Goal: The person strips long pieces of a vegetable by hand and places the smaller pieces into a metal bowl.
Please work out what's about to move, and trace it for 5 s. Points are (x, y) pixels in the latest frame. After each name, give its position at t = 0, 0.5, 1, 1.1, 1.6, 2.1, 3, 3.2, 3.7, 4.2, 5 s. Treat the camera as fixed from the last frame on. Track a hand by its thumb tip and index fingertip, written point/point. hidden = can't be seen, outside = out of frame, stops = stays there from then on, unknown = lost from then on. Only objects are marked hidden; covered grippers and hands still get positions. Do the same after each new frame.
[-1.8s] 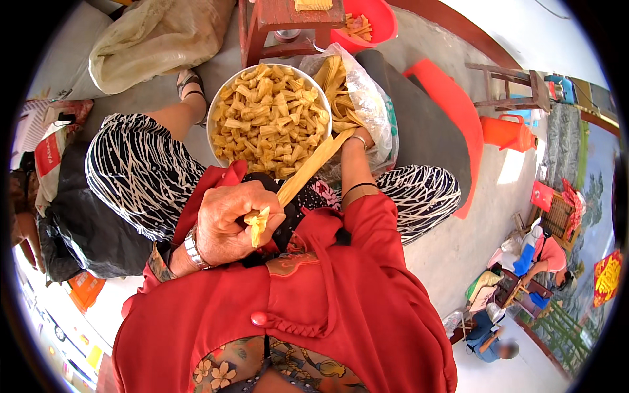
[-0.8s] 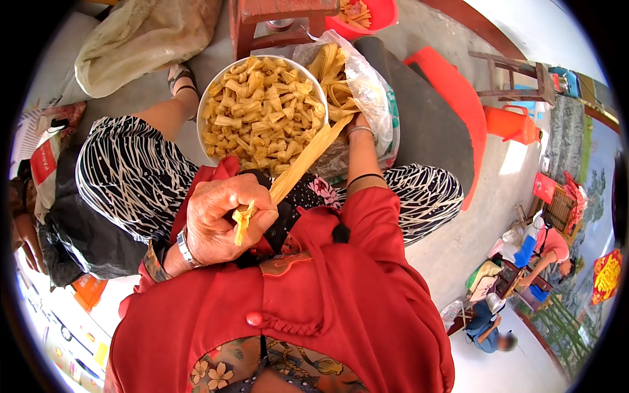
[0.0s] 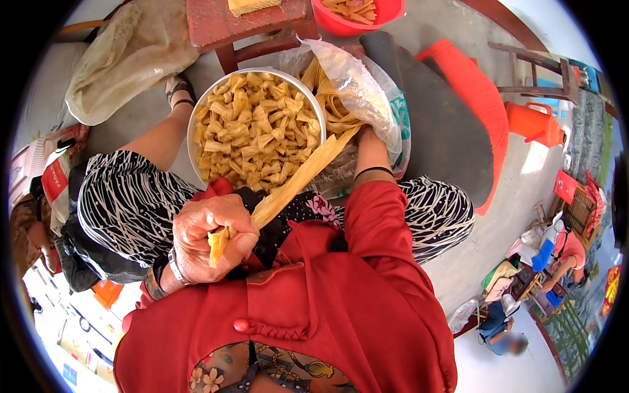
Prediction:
long yellow tofu-skin strip: (301, 177) (298, 203) (285, 224) (287, 222) (292, 207) (306, 197) (295, 256) (288, 286) (273, 304) (265, 275) (325, 22)
left hand: (250, 237)/(245, 236) (259, 238)/(253, 237) (256, 253)/(252, 255) (257, 256)/(253, 258) (253, 263)/(247, 266) (267, 241)/(262, 242) (226, 359)/(209, 360) outside (133, 383)/(118, 367) (167, 238)/(170, 229) unknown
right hand: (378, 102)/(374, 102) (376, 109)/(372, 107) (374, 111)/(365, 105) (373, 110)/(366, 105) (359, 103)/(357, 100) (338, 110)/(338, 107) (364, 145)/(364, 142) (376, 160)/(375, 158) (356, 161)/(354, 170) (284, 241)/(255, 157) outside

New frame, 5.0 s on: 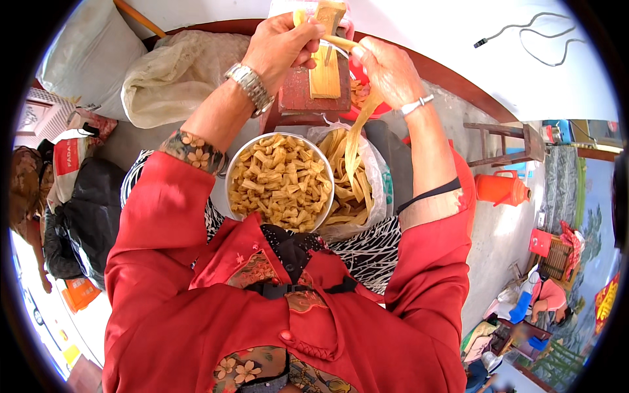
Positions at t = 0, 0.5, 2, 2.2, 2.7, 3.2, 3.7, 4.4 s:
long yellow tofu-skin strip: (362, 116) (357, 106) (280, 213) (282, 214) (294, 217) (292, 208) stops
small yellow tofu-skin knot: (301, 19) (292, 120) hidden hidden hidden hidden hidden hidden
left hand: (324, 28)/(321, 34) (298, 137)/(286, 129) (276, 213)/(274, 205) (278, 207)/(280, 199) (287, 207)/(305, 199) (299, 200)/(309, 194) (277, 184)/(301, 199) (285, 196)/(285, 198)
right hand: (356, 52)/(362, 61) (358, 100)/(353, 114) (286, 214)/(285, 217) (284, 216)/(290, 205) (314, 206)/(293, 207) (310, 201)/(292, 206) (317, 210)/(307, 204) (299, 215)/(296, 221)

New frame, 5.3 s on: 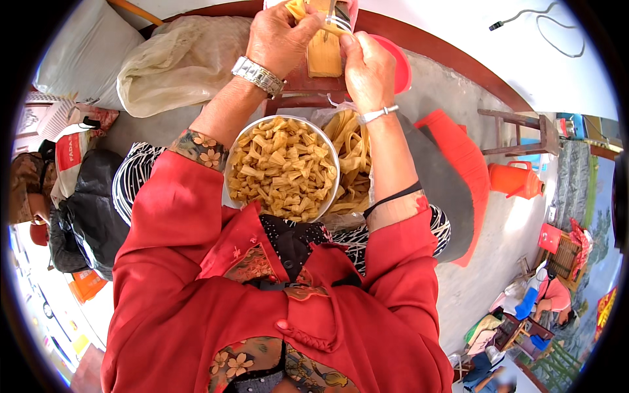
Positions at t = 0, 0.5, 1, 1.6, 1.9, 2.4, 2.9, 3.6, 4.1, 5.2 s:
long yellow tofu-skin strip: (336, 29) (351, 40) (298, 158) (320, 200) (327, 183) (336, 182) (348, 190) (339, 182) (336, 172) (322, 177)
small yellow tofu-skin knot: (297, 10) (262, 9) hidden hidden hidden hidden hidden hidden hidden hidden
left hand: (321, 16)/(322, 17) (287, 5)/(283, 17) (290, 177)/(284, 165) (326, 182)/(327, 190) (326, 183)/(329, 178) (341, 169)/(344, 163) (344, 180)/(363, 169) (345, 165)/(351, 170) (326, 140)/(345, 159) (324, 153)/(322, 170)
right hand: (345, 37)/(348, 50) (350, 40)/(353, 49) (301, 168)/(293, 162) (341, 184)/(332, 180) (335, 165)/(328, 178) (354, 174)/(339, 178) (369, 175)/(352, 162) (364, 170)/(348, 169) (341, 181)/(340, 181) (331, 186)/(335, 184)

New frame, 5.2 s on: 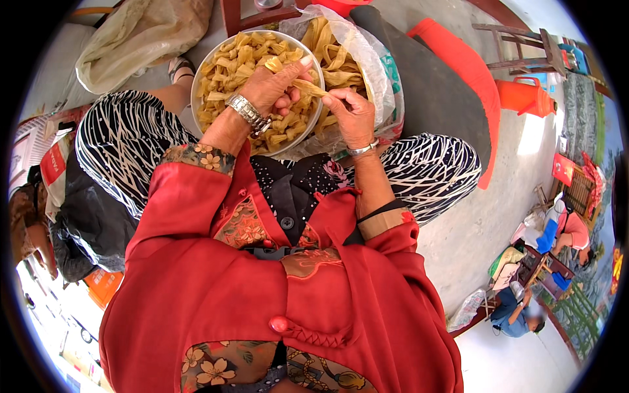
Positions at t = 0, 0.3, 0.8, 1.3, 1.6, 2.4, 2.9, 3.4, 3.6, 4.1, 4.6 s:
long yellow tofu-skin strip: (311, 89) (314, 88) (324, 85) (346, 120) (343, 117) (346, 129) (338, 112) hidden hidden hidden (281, 167)
left hand: (306, 60)/(309, 82) (296, 67)/(303, 76) (290, 68)/(294, 76) (334, 172)/(330, 166) (337, 179)/(333, 170) (342, 173)/(339, 167) (358, 159)/(349, 152) (381, 166)/(370, 161) (380, 183)/(370, 177) (268, 375)/(306, 332) (270, 115)/(271, 102)
right hand: (323, 99)/(328, 97) (323, 98)/(328, 98) (350, 89)/(344, 90) (362, 87)/(358, 85) (366, 82)/(359, 80) (361, 73)/(354, 74) (388, 66)/(383, 70) (289, 100)/(291, 105) (238, 145)/(244, 149) (215, 169)/(226, 171) (268, 108)/(282, 118)

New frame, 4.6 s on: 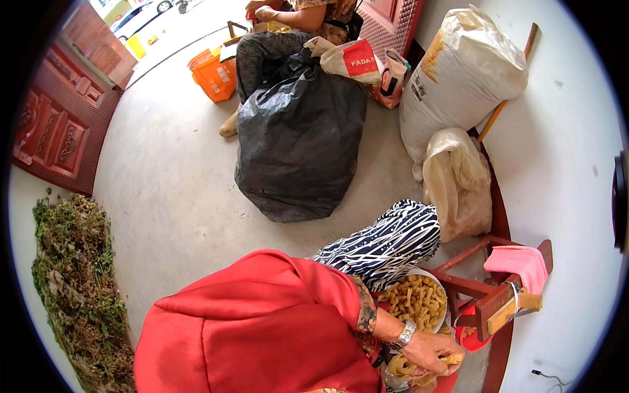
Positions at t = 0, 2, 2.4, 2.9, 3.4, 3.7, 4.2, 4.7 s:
long yellow tofu-skin strip: (403, 367) (467, 359) (454, 353) (449, 360) (436, 347) (421, 342) (408, 356) (406, 358)
small yellow tofu-skin knot: hidden (522, 294) (512, 284) hidden hidden hidden hidden hidden
left hand: (443, 375)/(445, 371) (519, 307)/(517, 307) (507, 299)/(502, 296) (420, 320)/(432, 313) (433, 324)/(426, 335) (416, 341)/(410, 339) (416, 355)/(420, 353) (410, 356)/(420, 361)
right hand: (428, 353)/(418, 354) (513, 326)/(505, 329) (495, 333)/(486, 335) (475, 347)/(465, 344) (412, 352)/(406, 345) (426, 344)/(418, 342) (420, 364)/(412, 352) (419, 363)/(408, 349)

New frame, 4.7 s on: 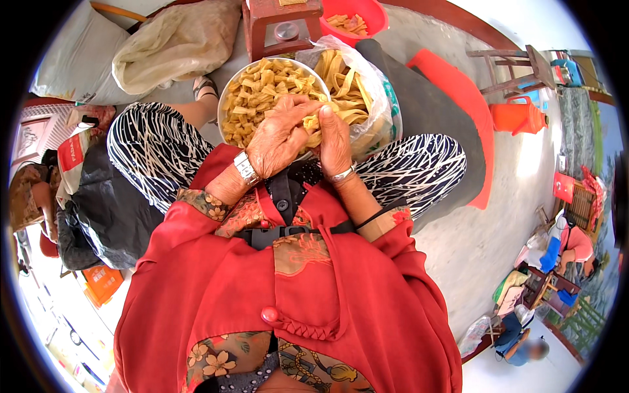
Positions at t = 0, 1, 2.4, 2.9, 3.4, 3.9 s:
long yellow tofu-skin strip: (312, 126) (304, 129) (300, 122) (299, 128) (296, 127) (290, 124)
left hand: (305, 122)/(320, 106) (281, 98)/(317, 110) (295, 108)/(298, 112) (294, 125)/(295, 118) (292, 124)/(299, 116) (293, 126)/(292, 110)
right hand: (327, 108)/(304, 119) (344, 116)/(323, 120) (302, 127)/(308, 131) (308, 128)/(310, 132) (297, 132)/(300, 132) (299, 134)/(304, 118)

